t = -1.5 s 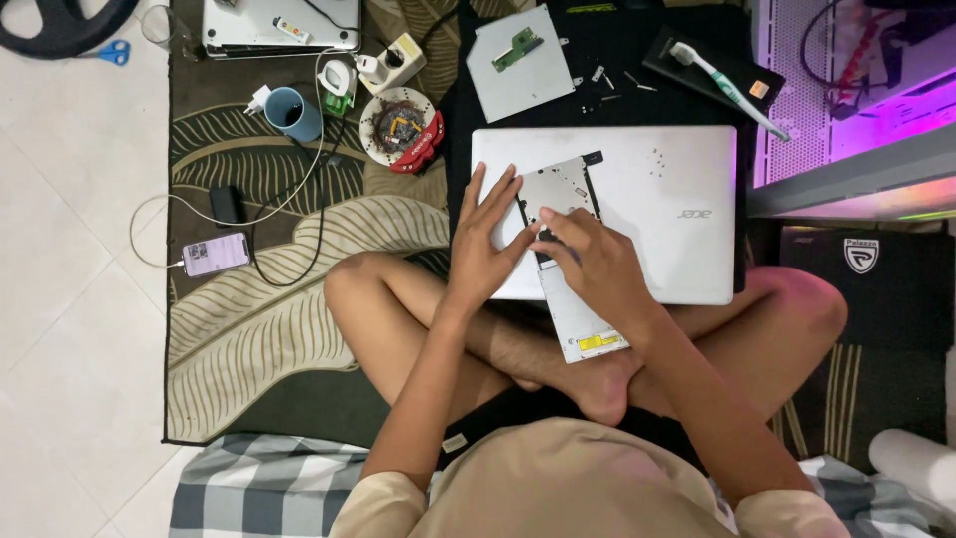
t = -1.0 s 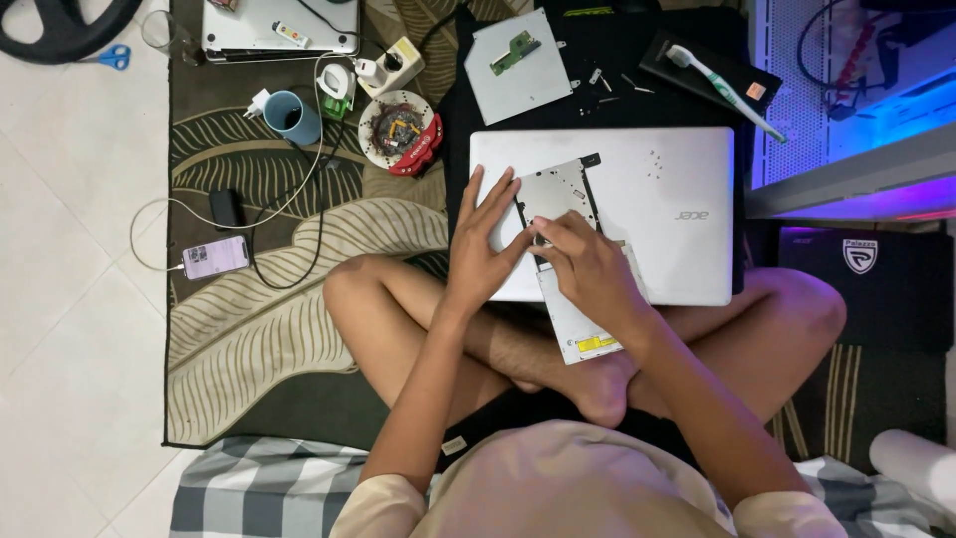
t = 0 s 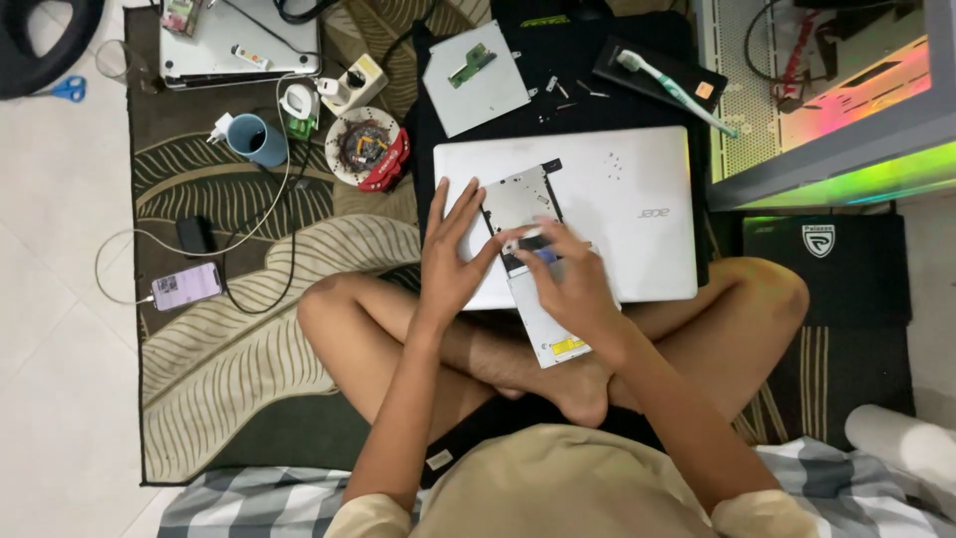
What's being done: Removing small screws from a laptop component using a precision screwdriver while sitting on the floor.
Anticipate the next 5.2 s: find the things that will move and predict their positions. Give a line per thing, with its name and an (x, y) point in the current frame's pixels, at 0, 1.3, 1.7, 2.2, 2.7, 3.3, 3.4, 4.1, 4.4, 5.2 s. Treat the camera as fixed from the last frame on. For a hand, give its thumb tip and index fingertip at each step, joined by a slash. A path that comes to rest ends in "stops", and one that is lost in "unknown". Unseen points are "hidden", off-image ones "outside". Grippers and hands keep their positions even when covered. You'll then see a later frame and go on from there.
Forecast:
black and white precision screwdriver: (530, 242) (620, 193) (612, 199) (614, 201) (614, 204) (592, 177) (583, 176) (555, 169) (556, 167) (560, 177)
left hand: (505, 236)/(484, 189) (556, 241)/(551, 210) (563, 244)/(557, 230) (562, 241)/(555, 233) (567, 246)/(554, 216) (543, 218)/(520, 175) (542, 218)/(517, 175) (531, 211)/(509, 171) stops
right hand: (524, 247)/(538, 211) (609, 208)/(663, 157) (593, 220)/(653, 158) (591, 222)/(653, 163) (590, 223)/(652, 165) (576, 190)/(628, 142) (585, 192)/(629, 149) (544, 186)/(565, 153) (545, 186)/(565, 139) (553, 191)/(578, 156)

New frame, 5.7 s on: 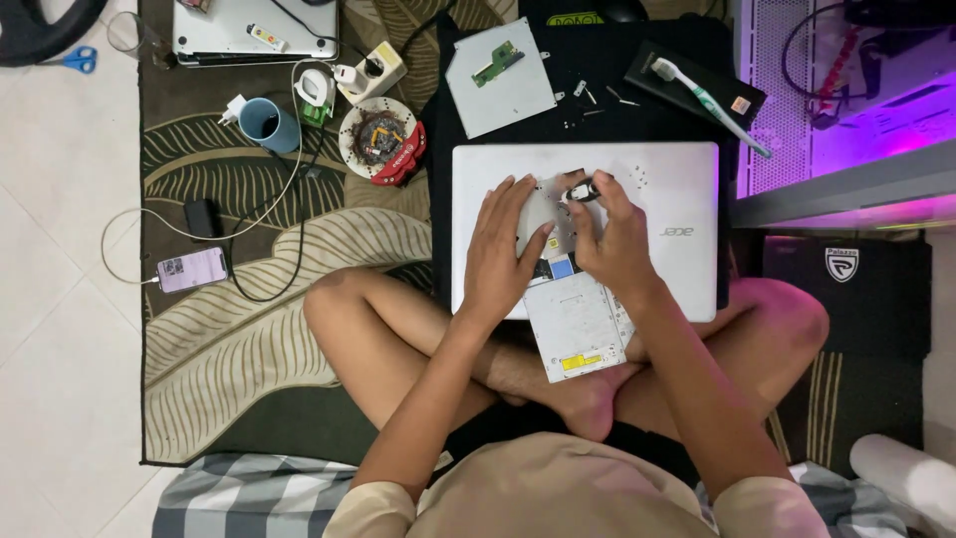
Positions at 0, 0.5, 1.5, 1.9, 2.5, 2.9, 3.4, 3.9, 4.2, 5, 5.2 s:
black and white precision screwdriver: (581, 191) (579, 190) (578, 191) (577, 187) (578, 189) (720, 184) (709, 187) (693, 191) (667, 198) (711, 192) (710, 193)
left hand: (551, 225)/(533, 182) (551, 226)/(541, 190) (552, 225)/(544, 190) (551, 225)/(543, 189) (552, 226)/(544, 191) (551, 225)/(544, 191) (551, 225)/(554, 200) (557, 227)/(557, 205) (587, 231)/(572, 204) (629, 186)/(624, 182) (635, 184)/(631, 179)
right hand: (576, 207)/(601, 175) (563, 205)/(588, 167) (565, 205)/(594, 172) (566, 205)/(594, 169) (566, 204)/(591, 170) (687, 183)/(808, 164) (681, 191)/(767, 173) (669, 191)/(759, 168) (661, 197)/(743, 165) (700, 192)/(787, 175) (701, 192)/(789, 176)

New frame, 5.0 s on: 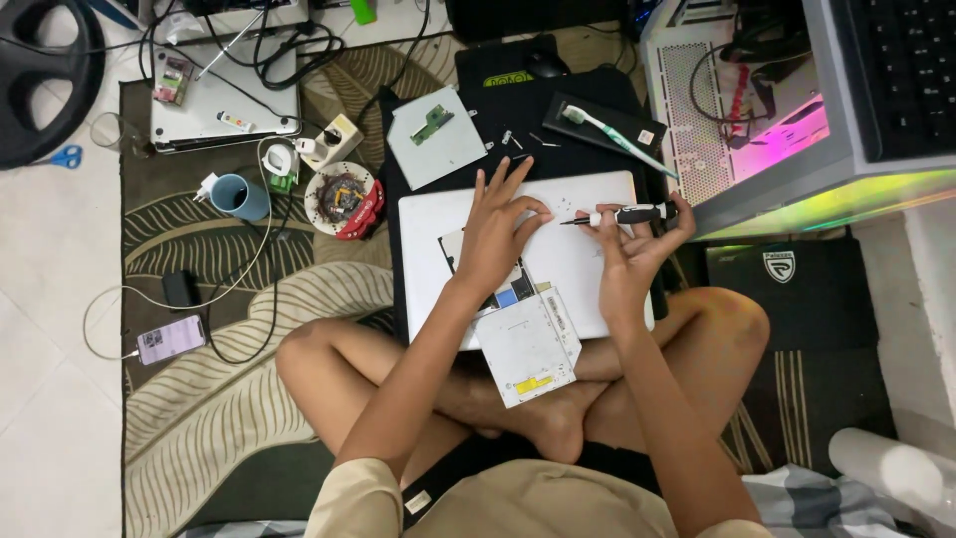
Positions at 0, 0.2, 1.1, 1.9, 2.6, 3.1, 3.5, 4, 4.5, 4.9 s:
black and white precision screwdriver: (620, 215) (620, 216) (621, 216) (619, 214) (613, 214) (610, 213) (549, 264) (360, 294) (325, 277) (343, 255)
black computer mouse with red lights: (547, 64) (547, 64) (547, 64) (547, 64) (547, 64) (547, 64) (547, 64) (547, 64) (547, 64) (552, 37)
left hand: (551, 217)/(548, 214) (558, 215)/(554, 211) (566, 221)/(559, 219) (563, 231)/(556, 229) (565, 235)/(556, 231) (571, 252)/(557, 210) (558, 278)/(565, 248) (356, 299)/(355, 283) (324, 283)/(319, 274) (343, 258)/(344, 262)
right hand: (610, 216)/(679, 193) (612, 215)/(681, 194) (619, 215)/(679, 193) (611, 215)/(680, 188) (605, 217)/(667, 182) (623, 210)/(655, 186) (574, 251)/(572, 236) (596, 225)/(582, 217) outside (546, 12)/outside

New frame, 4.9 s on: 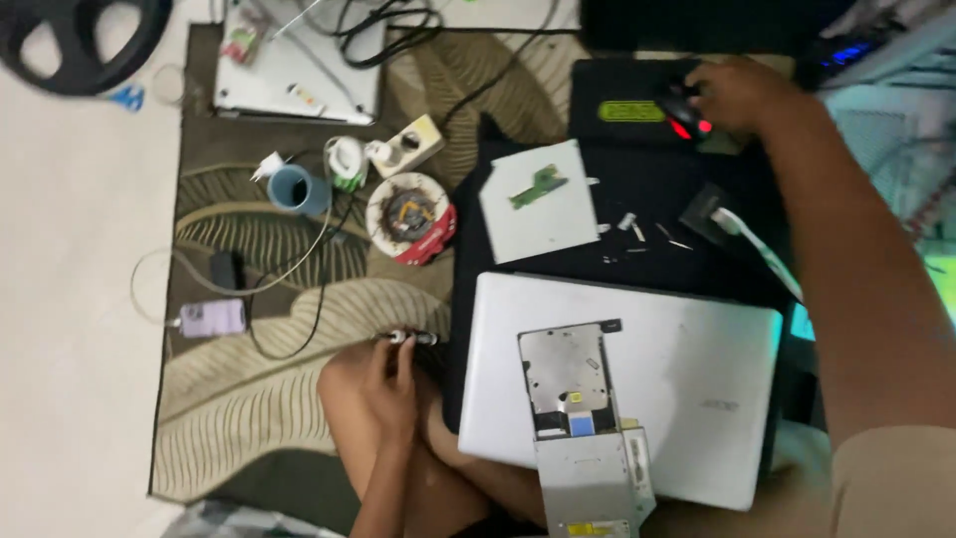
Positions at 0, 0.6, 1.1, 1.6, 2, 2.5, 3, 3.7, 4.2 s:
black and white precision screwdriver: (406, 338) (417, 339) (412, 363) (407, 367) (396, 394) (429, 506) (439, 527) outside (726, 464)
silver optical drive with yellow label: (581, 435) (581, 435) (581, 435) (581, 435) (581, 435) (554, 486) (556, 463) (575, 484) (576, 475)
black computer mouse with red lights: (683, 112) (695, 143) (662, 156) (655, 167) (686, 297) stops
left hand: (406, 343)/(406, 344) (420, 347)/(410, 340) (415, 372)/(396, 363) (411, 371)/(402, 376) (396, 394)/(390, 407) (425, 508)/(425, 494) (438, 530)/(439, 517) outside (428, 398)/(428, 404)
right hand: (694, 104)/(689, 80) (706, 162)/(680, 119) (665, 176)/(645, 136) (668, 157)/(644, 130) (647, 459)/(630, 445) outside outside outside (773, 490)/(747, 466)

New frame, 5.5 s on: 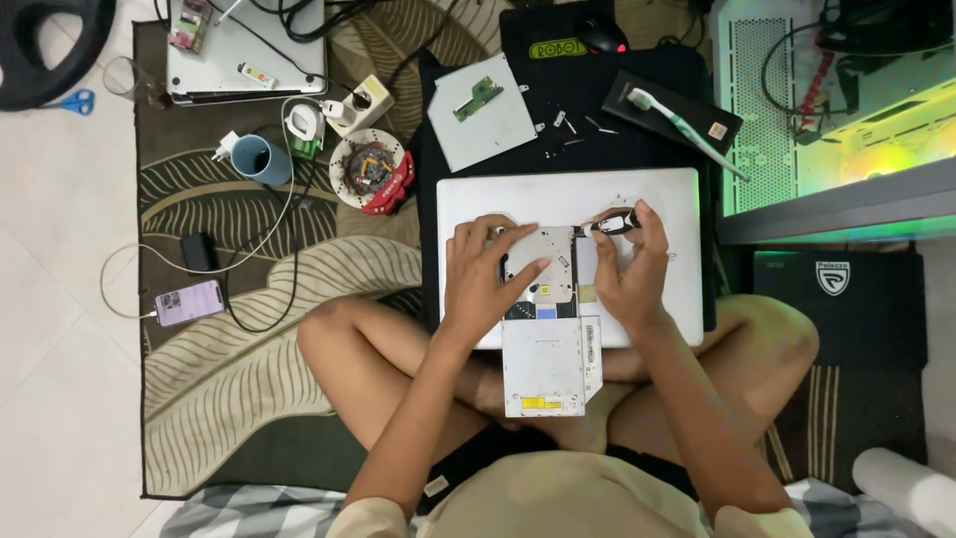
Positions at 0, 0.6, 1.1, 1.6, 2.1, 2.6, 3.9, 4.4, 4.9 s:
black and white precision screwdriver: (614, 223) (598, 231) (601, 232) (602, 229) (595, 228) (600, 226) (597, 233) (596, 229) (669, 208)
right hand: (608, 235)/(648, 204) (587, 241)/(617, 209) (586, 240)/(617, 216) (585, 238)/(619, 202) (581, 239)/(616, 213) (596, 241)/(622, 212) (581, 238)/(615, 211) (586, 238)/(613, 210) (651, 212)/(745, 188)

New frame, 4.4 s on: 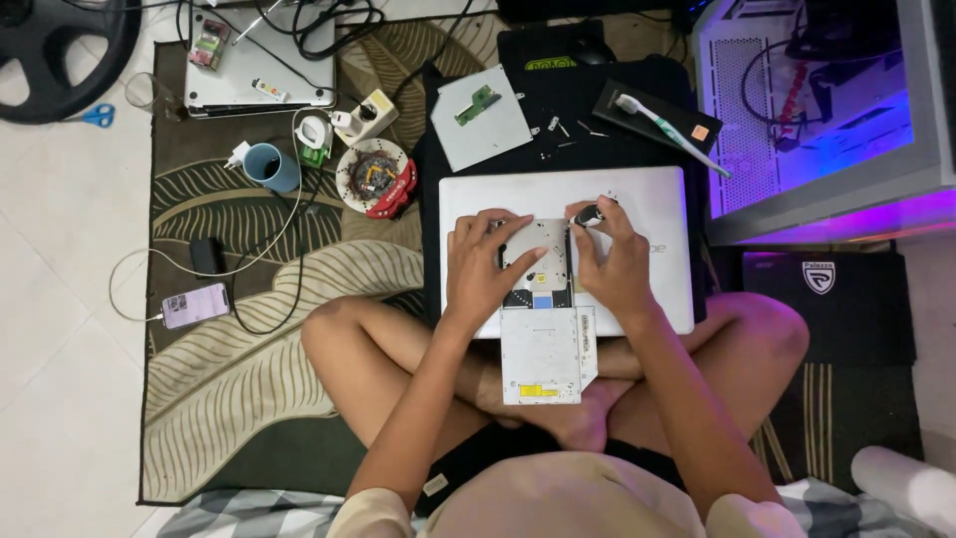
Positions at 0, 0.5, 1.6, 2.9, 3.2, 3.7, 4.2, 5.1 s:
black and white precision screwdriver: (587, 217) (655, 194) (596, 221) (589, 229) (582, 200) (564, 210) stops
left hand: (544, 252)/(531, 222) (542, 247)/(528, 219) (545, 262)/(545, 246) (546, 263)/(538, 238) (543, 252)/(519, 212) stops
right hand: (579, 227)/(602, 196) (638, 199)/(722, 171) (583, 233)/(644, 186) (571, 242)/(628, 197) (566, 212)/(616, 169) (550, 222)/(583, 184) (554, 225)/(585, 189) (552, 226)/(579, 196)

